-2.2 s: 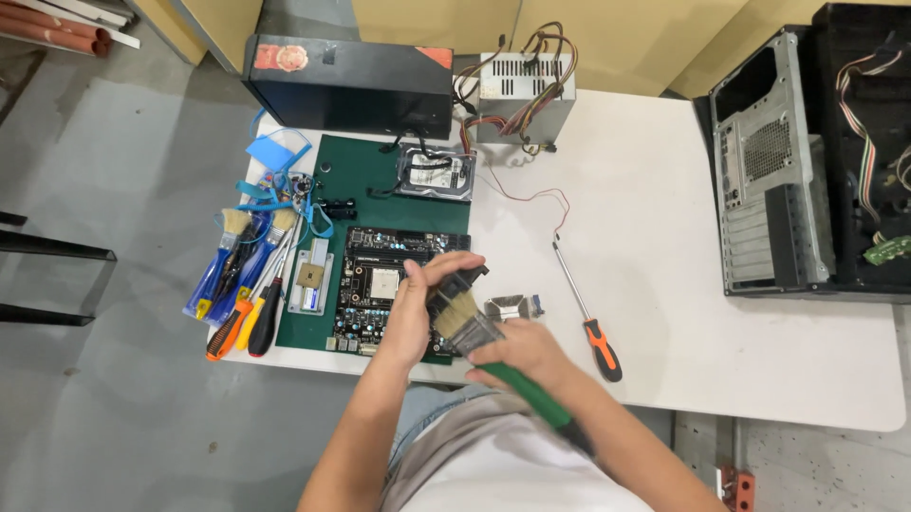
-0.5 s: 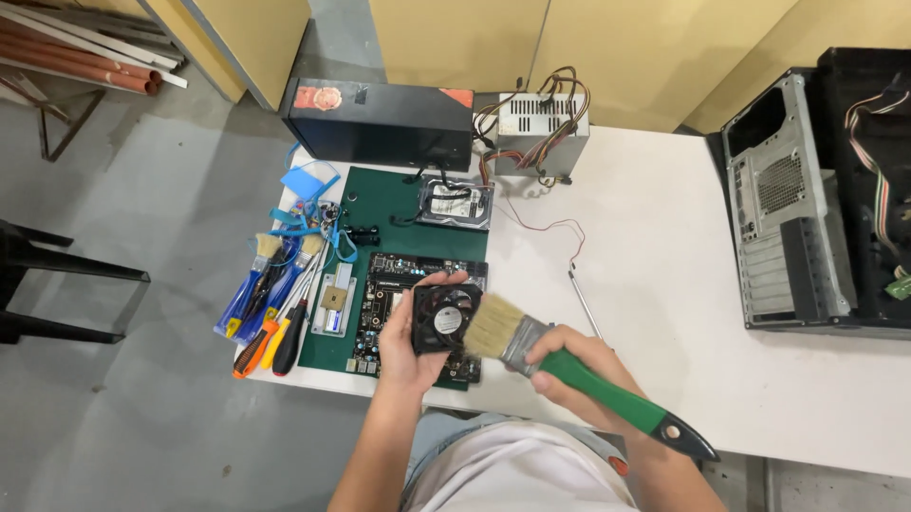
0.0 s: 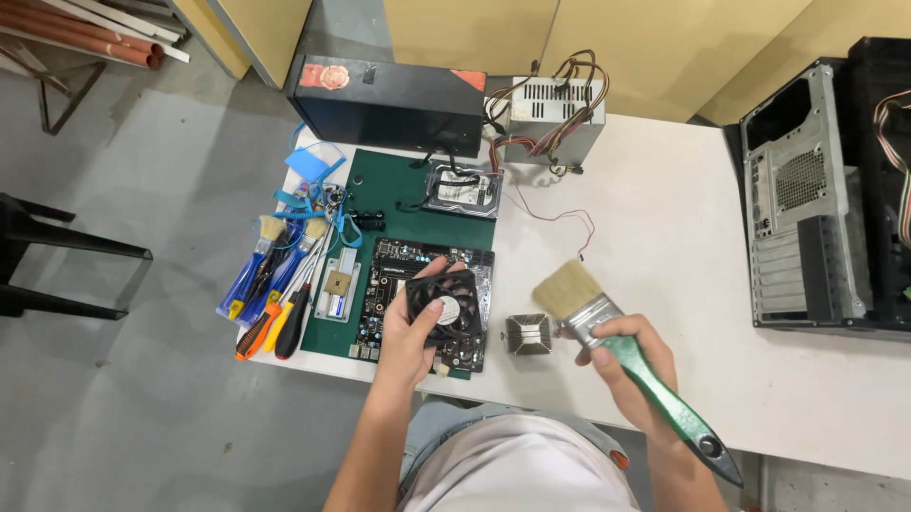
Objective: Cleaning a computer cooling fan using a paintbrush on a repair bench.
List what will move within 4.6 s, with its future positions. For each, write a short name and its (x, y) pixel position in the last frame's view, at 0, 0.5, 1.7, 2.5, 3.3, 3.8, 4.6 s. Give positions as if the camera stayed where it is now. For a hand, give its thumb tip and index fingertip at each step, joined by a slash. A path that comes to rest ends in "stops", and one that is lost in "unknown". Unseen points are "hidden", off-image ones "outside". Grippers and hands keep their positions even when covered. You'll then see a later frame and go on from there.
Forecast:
green-handled paintbrush: (631, 361) (616, 368) (534, 339) (555, 336) (555, 372) (564, 364) (569, 353)
black cooling fan: (444, 306) (425, 302) (444, 293) (451, 294) (469, 292) (460, 298) (468, 296)
left hand: (441, 302)/(443, 263) (420, 289)/(413, 272) (410, 293)/(424, 311) (430, 304)/(436, 315) (450, 304)/(452, 315) (449, 305)/(447, 317) (460, 301)/(455, 316)
right hand: (594, 353)/(597, 339) (580, 358)/(585, 344) (477, 329)/(478, 320) (497, 332)/(500, 320) (491, 372)/(495, 359) (499, 368)/(500, 354) (514, 351)/(511, 329)

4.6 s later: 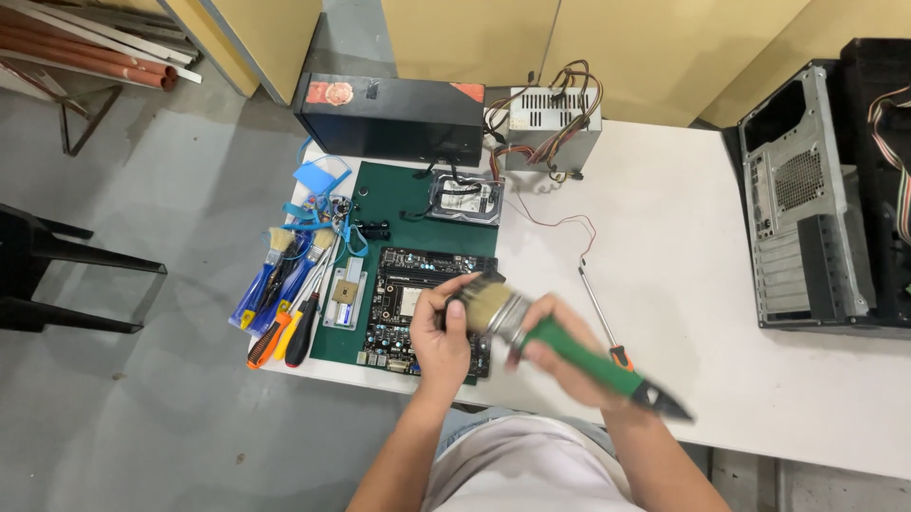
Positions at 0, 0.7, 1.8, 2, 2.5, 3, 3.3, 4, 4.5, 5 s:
green-handled paintbrush: (567, 348) (552, 354) (538, 379) (548, 361) (544, 361) (558, 341) (555, 339) (549, 361) (544, 369) (538, 375)
black cooling fan: (468, 297) (461, 292) (448, 290) (456, 291) (459, 292) (452, 296) (459, 295) (458, 296) (456, 300) (450, 298)
left hand: (460, 302)/(457, 317) (437, 290)/(442, 311) (413, 290)/(428, 308) (436, 285)/(439, 310) (434, 297)/(440, 314) (433, 301)/(436, 315) (434, 305)/(438, 319) (435, 299)/(437, 318) (437, 304)/(438, 319) (429, 314)/(449, 293)
right hand: (513, 348)/(510, 328) (498, 349)/(501, 331) (480, 342)/(494, 309) (493, 376)/(486, 338) (488, 346)/(479, 339) (516, 326)/(506, 334) (527, 319)/(516, 328) (507, 342)/(504, 351) (504, 362)/(502, 368) (493, 365)/(490, 371)

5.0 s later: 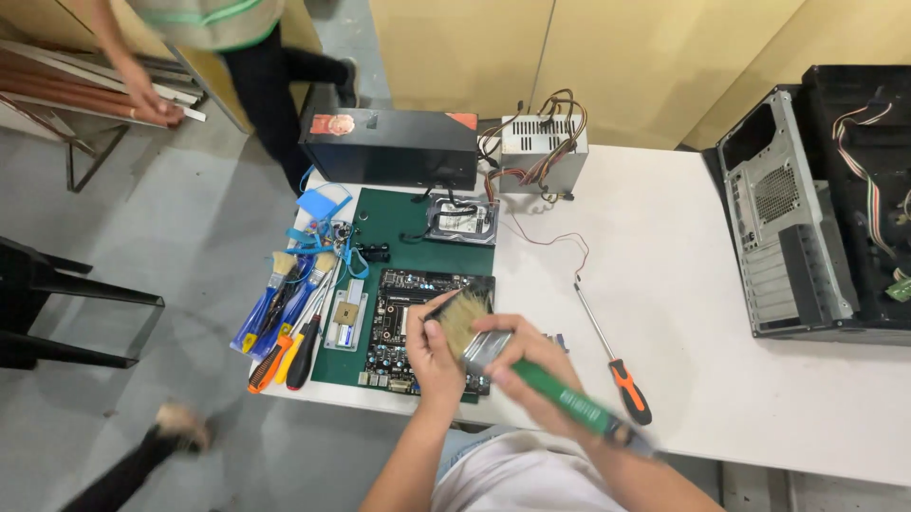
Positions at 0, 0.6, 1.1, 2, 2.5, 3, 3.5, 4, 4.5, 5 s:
green-handled paintbrush: (538, 378) (553, 369) (541, 372) (539, 369) (558, 377) (575, 383) (590, 369) (545, 375) (551, 359) (552, 362)
black cooling fan: (451, 310) (463, 304) (458, 306) (464, 304) (481, 308) (479, 312) (448, 308) (456, 303) (460, 304) (468, 321)
left hand: (431, 325)/(449, 306) (439, 313)/(458, 320) (435, 314)/(455, 285) (443, 315)/(463, 289) (457, 319)/(478, 291) (459, 325)/(477, 295) (414, 303)/(437, 283) (429, 306)/(451, 281) (436, 311)/(455, 286) (448, 326)/(464, 306)
right hand: (495, 369)/(491, 376) (509, 354)/(511, 363) (493, 357)/(495, 367) (495, 355)/(498, 364) (515, 366)/(514, 376) (531, 372)/(526, 371) (545, 354)/(542, 325) (507, 344)/(485, 329) (510, 342)/(497, 324) (511, 349)/(499, 337)

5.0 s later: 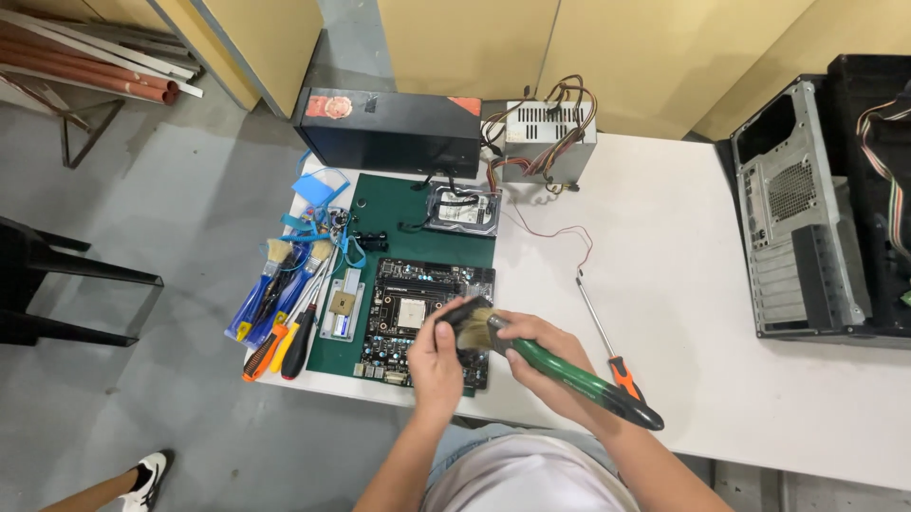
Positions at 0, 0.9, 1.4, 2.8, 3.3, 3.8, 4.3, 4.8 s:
green-handled paintbrush: (551, 366) (536, 375) (565, 375) (546, 383) (543, 374) (550, 375) (565, 370) (575, 369)
black cooling fan: (465, 320) (451, 313) (479, 300) (469, 313) (466, 309) (479, 299) (483, 306) (489, 306)
left hand: (444, 326)/(461, 303) (417, 311)/(444, 291) (452, 301)/(473, 277) (457, 316)/(468, 294) (457, 316)/(463, 289) (465, 306)/(477, 283) (467, 310)/(482, 287) (472, 309)/(489, 286)
right hand: (509, 351)/(497, 338) (497, 357)/(478, 337) (518, 343)/(505, 327) (512, 369)/(500, 357) (505, 353)/(497, 344) (512, 356)/(505, 348) (515, 348)/(508, 341) (525, 346)/(517, 338)

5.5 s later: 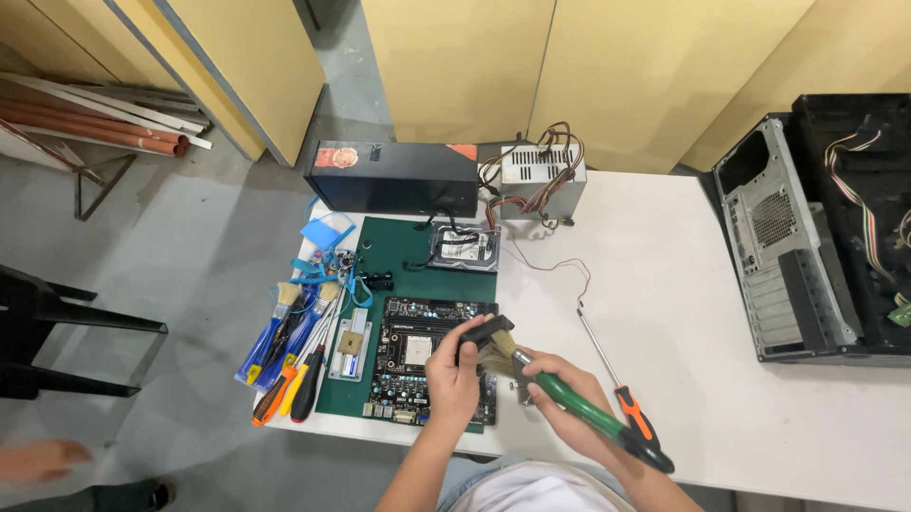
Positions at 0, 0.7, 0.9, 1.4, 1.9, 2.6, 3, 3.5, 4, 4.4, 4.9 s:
green-handled paintbrush: (572, 400) (580, 403) (587, 408) (584, 408) (576, 409) (573, 410) (564, 410) (560, 404) (552, 401) (546, 386) (544, 390)
black cooling fan: (485, 338) (492, 337) (498, 341) (496, 347) (489, 344) (490, 346) (483, 349) (481, 351) (471, 346) (460, 335) (457, 333)
left hand: (472, 347)/(484, 322) (475, 347)/(488, 320) (480, 350)/(497, 324) (479, 353)/(495, 328) (470, 350)/(486, 327) (480, 358)/(495, 334) (472, 353)/(493, 336) (467, 347)/(485, 334) (449, 347)/(471, 331) (434, 341)/(457, 322) (426, 335)/(465, 322)
right hand: (530, 384)/(523, 377) (534, 383)/(530, 374) (538, 385)/(534, 376) (537, 388)/(531, 379) (532, 390)/(525, 381) (531, 392)/(526, 384) (529, 393)/(514, 387) (523, 387)/(509, 381) (511, 382)/(506, 375) (498, 370)/(496, 360) (501, 371)/(495, 362)

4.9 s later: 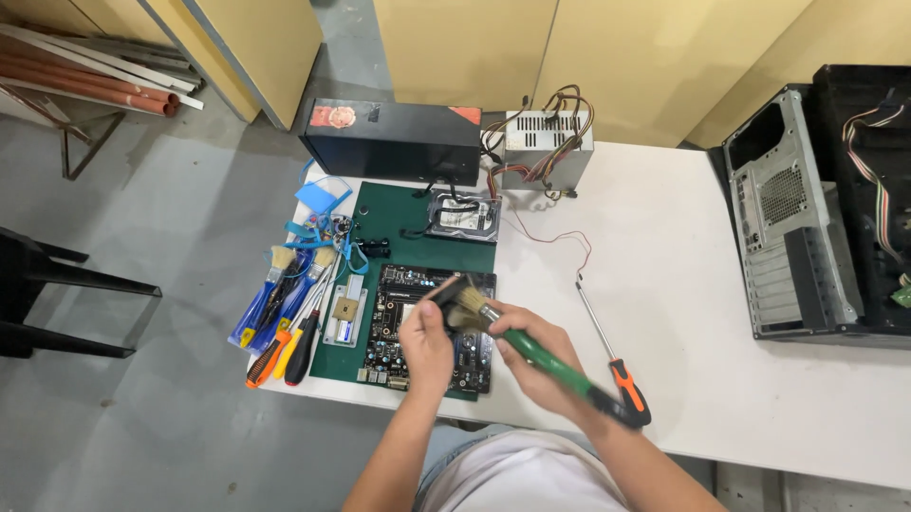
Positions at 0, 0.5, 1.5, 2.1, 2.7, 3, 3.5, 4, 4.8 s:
green-handled paintbrush: (541, 358) (541, 364) (565, 369) (570, 357) (573, 352) (546, 387) (563, 372) (533, 362) (589, 324)
black cooling fan: (454, 300) (455, 304) (458, 321) (467, 321) (475, 320) (469, 322) (433, 328) (438, 328) (478, 309)
left hand: (422, 300)/(462, 289) (418, 301)/(458, 301) (423, 331)/(458, 306) (436, 340)/(468, 309) (452, 335)/(473, 304) (443, 333)/(466, 308) (393, 312)/(416, 301) (377, 316)/(401, 302) (477, 315)/(467, 292)
right hand: (498, 339)/(493, 330) (505, 351)/(496, 333) (514, 357)/(512, 344) (517, 349)/(510, 332) (525, 347)/(516, 333) (504, 365)/(489, 357) (519, 351)/(508, 335) (513, 348)/(496, 332) (550, 309)/(556, 276)

